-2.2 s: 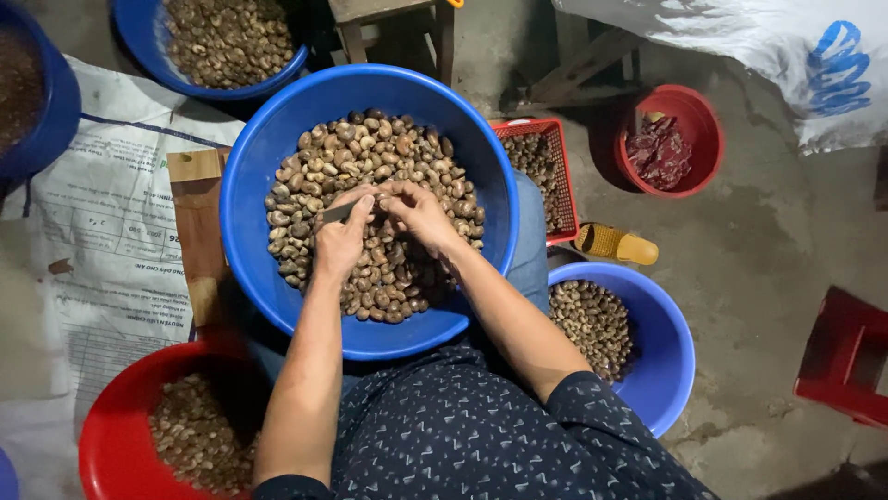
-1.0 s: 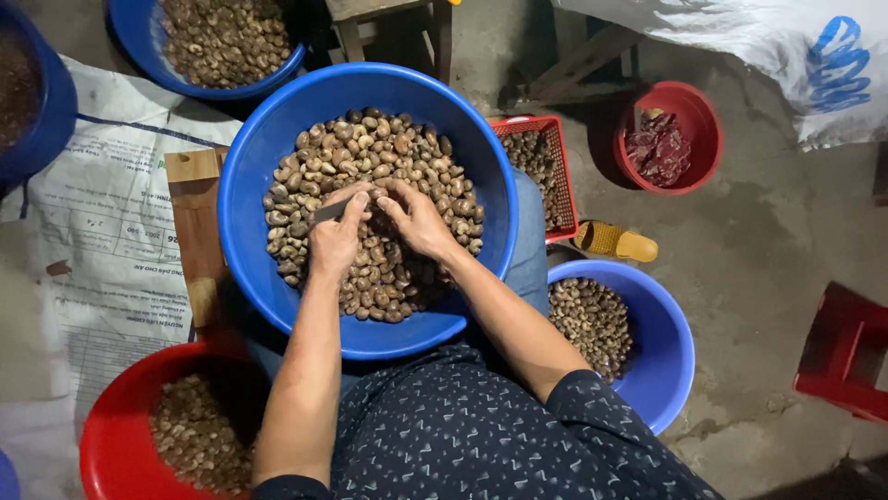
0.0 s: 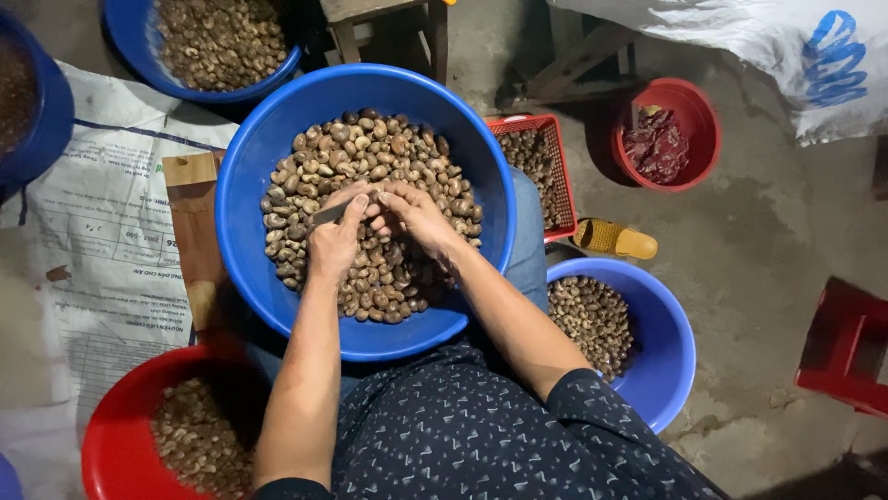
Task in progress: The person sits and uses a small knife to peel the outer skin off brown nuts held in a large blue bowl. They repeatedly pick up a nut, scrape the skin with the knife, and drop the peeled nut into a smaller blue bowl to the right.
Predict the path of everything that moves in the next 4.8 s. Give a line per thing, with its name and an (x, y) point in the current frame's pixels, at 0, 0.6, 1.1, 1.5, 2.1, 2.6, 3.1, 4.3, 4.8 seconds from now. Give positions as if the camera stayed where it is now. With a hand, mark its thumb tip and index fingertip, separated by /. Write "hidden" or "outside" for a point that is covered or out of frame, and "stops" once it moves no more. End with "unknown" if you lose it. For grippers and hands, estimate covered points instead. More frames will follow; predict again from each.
left hand: (362, 196)/(366, 188) (362, 195)/(365, 186) (363, 195)/(366, 187) (357, 192)/(360, 185) (346, 191)/(350, 184) (344, 191)/(348, 185) (339, 189)/(342, 182) (357, 191)/(363, 183) (346, 188)/(353, 180)
right hand: (378, 194)/(369, 189) (377, 193)/(368, 193) (378, 194)/(369, 190) (376, 196)/(367, 193) (572, 216)/(569, 206) (599, 288)/(608, 288) (392, 210)/(384, 194) (369, 194)/(363, 179) (364, 196)/(362, 179)

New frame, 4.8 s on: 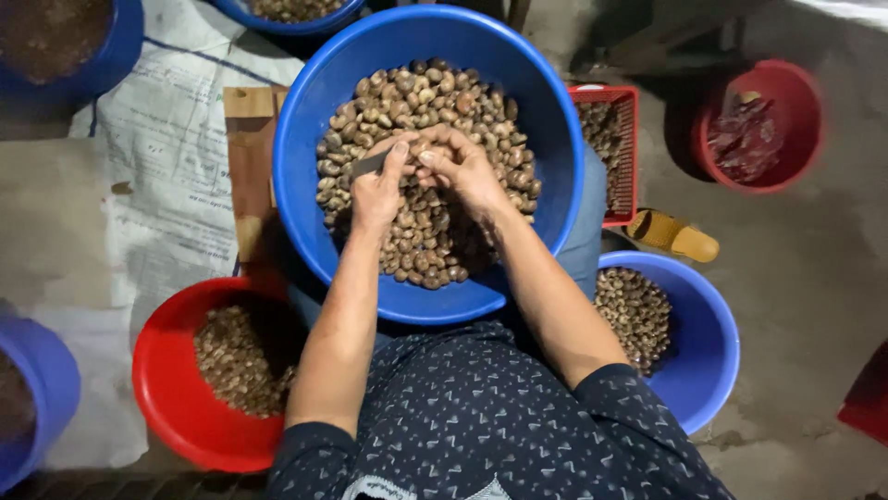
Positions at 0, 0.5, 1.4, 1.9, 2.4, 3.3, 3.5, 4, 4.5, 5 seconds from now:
small dark knife: (370, 164) (376, 166) (371, 163) (374, 165) (374, 164) (376, 165) (376, 167) (372, 162) (390, 164) (395, 164)
brown nut: (420, 153) (424, 150) (421, 150) (421, 153) (421, 151) (425, 153) (424, 152) (447, 144) hidden hidden
left hand: (404, 144)/(412, 135) (414, 146)/(419, 136) (406, 144)/(413, 133) (410, 147)/(414, 137) (409, 145)/(414, 134) (414, 147)/(418, 137) (414, 147)/(418, 139) (404, 142)/(409, 135) (416, 149)/(417, 144) (421, 155)/(424, 149)
right hand: (420, 154)/(420, 136) (425, 153)/(432, 136) (420, 157)/(427, 137) (420, 156)/(427, 143) (423, 153)/(425, 143) (424, 156)/(425, 145) (427, 153)/(425, 145) (450, 148)/(446, 145) (643, 256)/(638, 262) (670, 222)/(661, 217)

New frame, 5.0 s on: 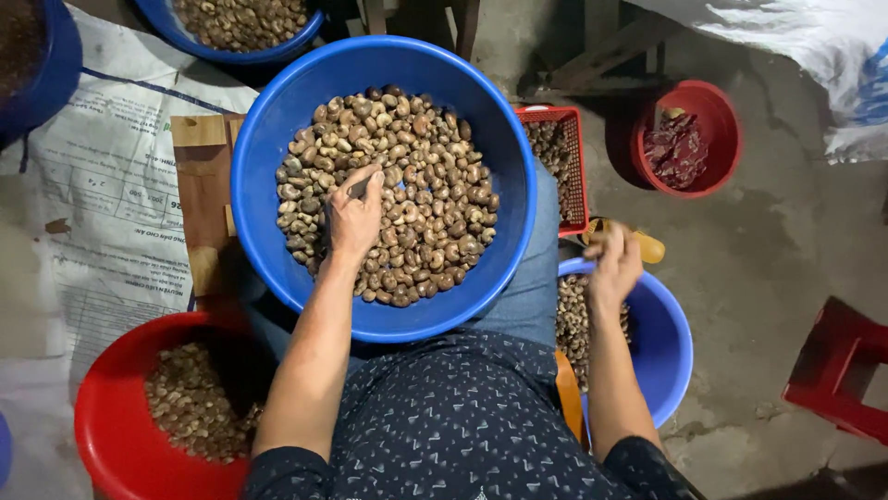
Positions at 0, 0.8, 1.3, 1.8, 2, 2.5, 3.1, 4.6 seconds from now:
right hand: (616, 228)/(608, 224) (419, 142)/(410, 114) (394, 178)/(394, 165) (397, 181)/(395, 163) (394, 183)/(393, 165) (394, 187)/(397, 168) (394, 186)/(402, 169) (393, 189)/(404, 170)

